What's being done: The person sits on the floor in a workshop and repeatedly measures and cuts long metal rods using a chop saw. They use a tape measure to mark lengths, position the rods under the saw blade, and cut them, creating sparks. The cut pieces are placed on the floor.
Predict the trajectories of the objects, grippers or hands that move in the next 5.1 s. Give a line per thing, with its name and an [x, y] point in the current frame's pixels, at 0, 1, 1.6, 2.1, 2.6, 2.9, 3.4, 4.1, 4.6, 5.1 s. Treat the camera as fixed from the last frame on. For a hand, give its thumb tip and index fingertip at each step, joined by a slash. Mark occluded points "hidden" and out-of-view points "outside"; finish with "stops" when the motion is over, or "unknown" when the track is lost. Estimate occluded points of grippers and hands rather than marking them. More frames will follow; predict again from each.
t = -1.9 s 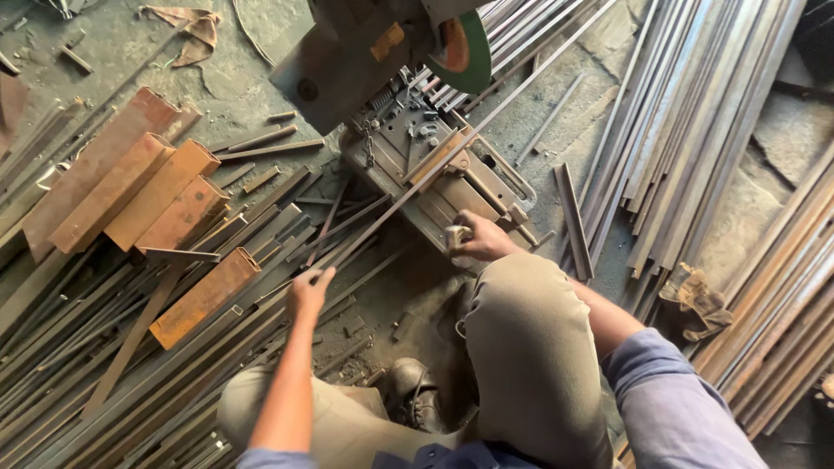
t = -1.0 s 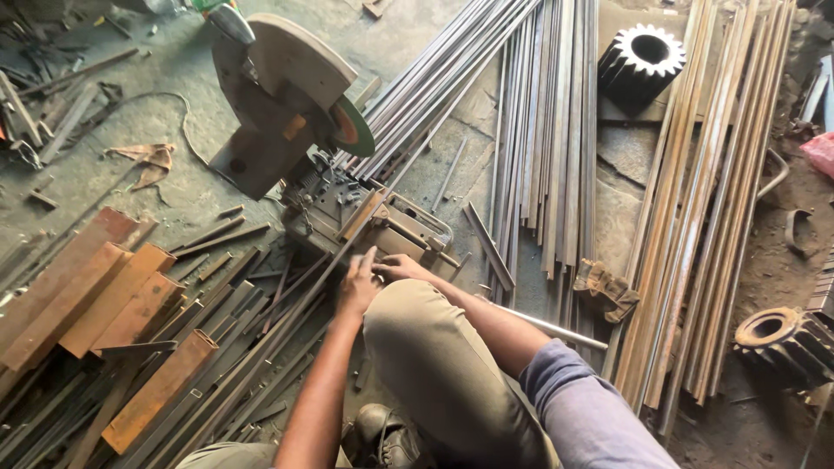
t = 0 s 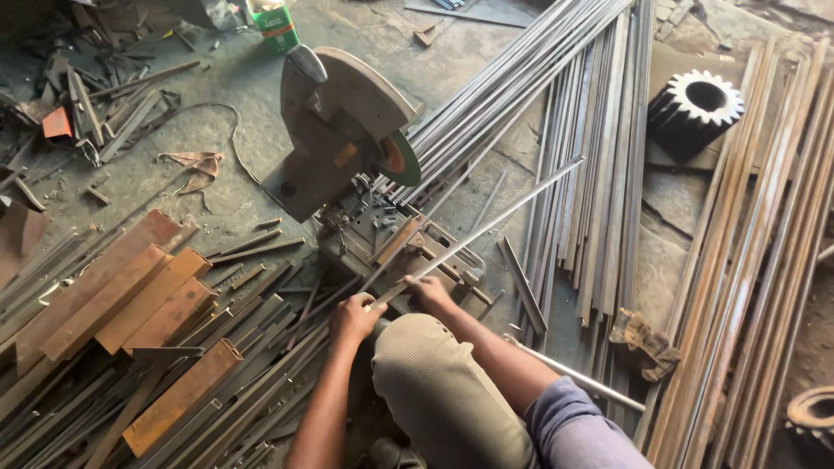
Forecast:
tape measure: [366, 310] [350, 320] [281, 388] [363, 345] [370, 341] [372, 340] [343, 324] [297, 325] [295, 321] [295, 317]
left hand: [385, 305]/[372, 300] [366, 320]/[356, 316] [299, 383]/[293, 385] [373, 345]/[366, 350] [382, 343]/[376, 349] [386, 342]/[379, 350] [355, 327]/[348, 333] [319, 324]/[308, 330] stops
right hand: [407, 278]/[401, 285] [409, 264]/[404, 266] [466, 192]/[464, 195] [454, 219]/[462, 207] [462, 222]/[471, 209] [466, 222]/[474, 209] [445, 221]/[449, 214] [397, 278]/[393, 267] [370, 269]/[371, 265] [367, 268]/[367, 266]

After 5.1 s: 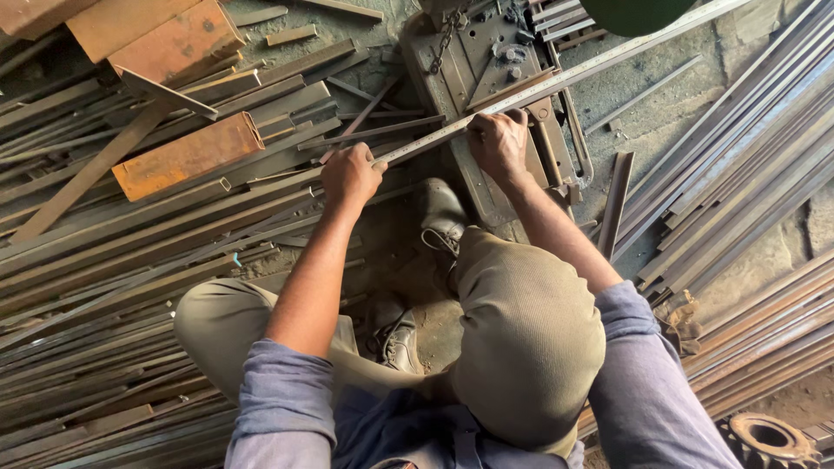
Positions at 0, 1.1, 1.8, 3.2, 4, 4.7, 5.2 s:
tape measure: [370, 164] [393, 181] [393, 206] [487, 168] stops
long thin metal rod: [439, 139] [439, 139] [439, 139] [442, 118] [436, 101] [407, 100] [399, 103]
chop saw with green blade: [528, 26] [528, 26] [528, 26] [528, 26] outside [532, 64] [537, 68]
left hand: [385, 164]/[368, 164] [406, 176]/[388, 170] [395, 190]/[379, 178] [284, 188]/[266, 206] [352, 139]/[339, 142] [355, 126]/[343, 125] [354, 127]/[342, 125]
right hand: [469, 132]/[471, 129] [533, 118]/[508, 128] [556, 105]/[533, 106] [480, 155]/[481, 124] [635, 30]/[649, 15] [589, 177]/[608, 114] [586, 180]/[609, 116]

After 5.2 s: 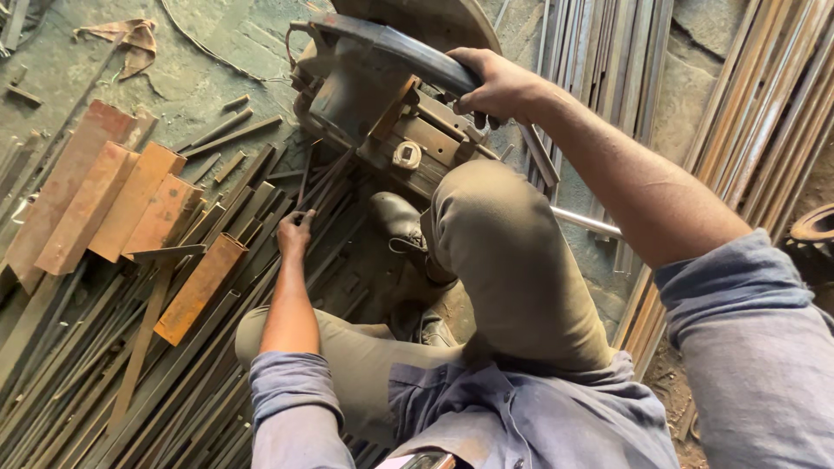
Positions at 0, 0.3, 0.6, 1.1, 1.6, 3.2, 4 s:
long thin metal rod: [339, 169] [339, 166] [340, 171] [326, 194] [323, 207] [315, 211] [347, 205]
left hand: [314, 207]/[307, 212] [317, 207]/[311, 212] [320, 206]/[313, 210] [314, 229]/[300, 219] [315, 231]/[296, 221] [274, 290]/[269, 282] [253, 355]/[249, 348]
right hand: [456, 111]/[439, 62] [457, 109]/[440, 60] [462, 110]/[442, 58] [462, 128]/[443, 74] [458, 132]/[440, 79] [463, 129]/[450, 75] unknown

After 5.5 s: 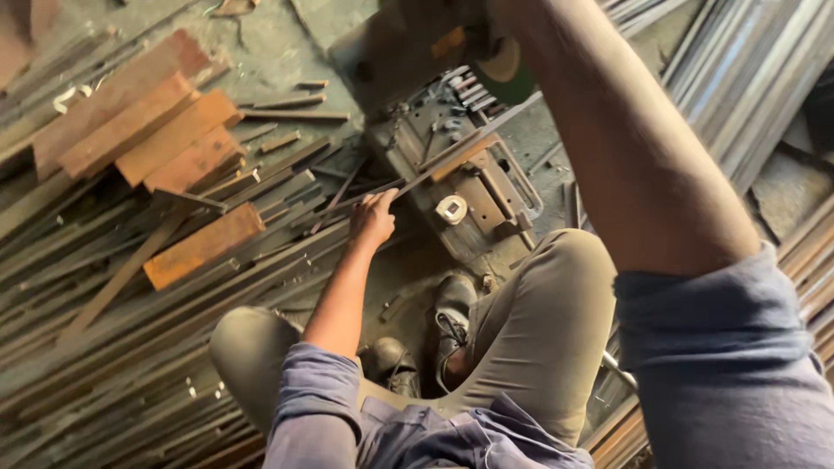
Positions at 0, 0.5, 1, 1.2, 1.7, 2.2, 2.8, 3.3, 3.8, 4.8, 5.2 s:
tape measure: [451, 210] [465, 197] [427, 199] [421, 210] [384, 224] [390, 200] [263, 239] [338, 228] [464, 220] [478, 220] [476, 220]
long thin metal rod: [427, 175] [412, 184] [454, 145] stops
left hand: [388, 217]/[390, 192] [373, 238]/[371, 214] [414, 245]/[420, 198] [415, 231]/[426, 197] [389, 234]/[388, 196] [403, 201]/[393, 195] [278, 239]/[270, 220] [354, 234]/[348, 231] [486, 217]/[468, 221] [503, 215]/[482, 223] [502, 215]/[481, 224]

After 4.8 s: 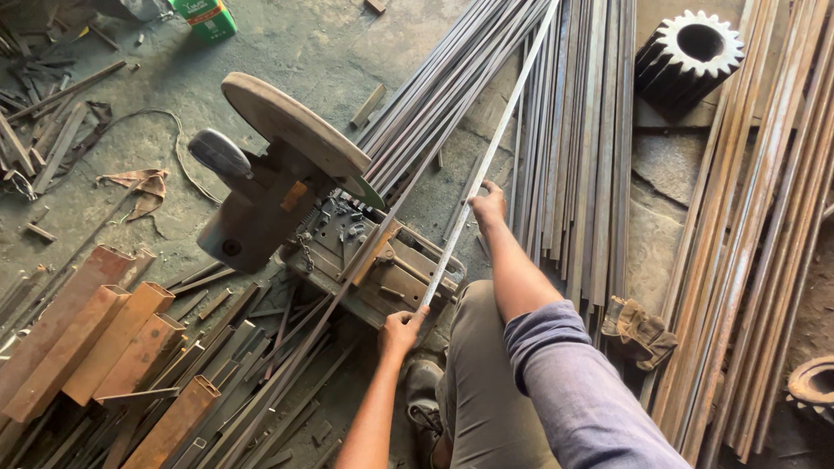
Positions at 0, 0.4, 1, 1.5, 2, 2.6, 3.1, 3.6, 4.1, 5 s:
tape measure: [410, 320] [409, 321] [394, 320] [295, 350] [275, 381] [285, 373] [285, 370] [278, 375] [331, 359] [332, 363]
left hand: [426, 308]/[415, 321] [425, 309]/[414, 323] [411, 310]/[398, 312] [313, 339]/[304, 344] [296, 365]/[287, 371] [299, 363]/[288, 370] [299, 361]/[287, 369] [298, 360]/[285, 368] [344, 349]/[328, 351] [343, 351]/[333, 358]
right hand: [468, 202]/[479, 183] [468, 203]/[479, 184] [465, 200]/[476, 182] [397, 271]/[398, 263] [391, 279]/[390, 274] [352, 273]/[353, 271] [353, 270]/[353, 269] [388, 274]/[385, 269] [404, 214]/[392, 220] [395, 232]/[386, 247]

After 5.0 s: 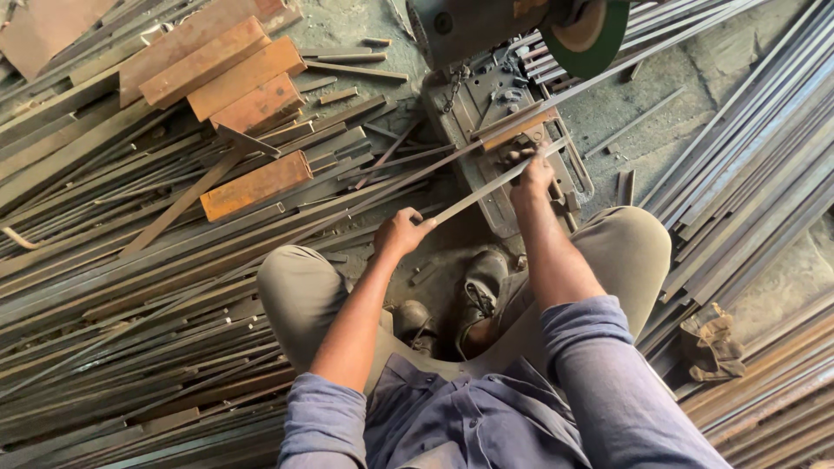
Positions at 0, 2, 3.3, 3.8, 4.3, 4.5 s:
tape measure: [417, 224] [511, 201] stops
long thin metal rod: [453, 156] [431, 163] [403, 160] stops
chop saw with green blade: [515, 31] hidden [534, 109] [543, 109] stops
left hand: [435, 221]/[419, 220] [349, 206]/[333, 220] [352, 190]/[333, 197] stops

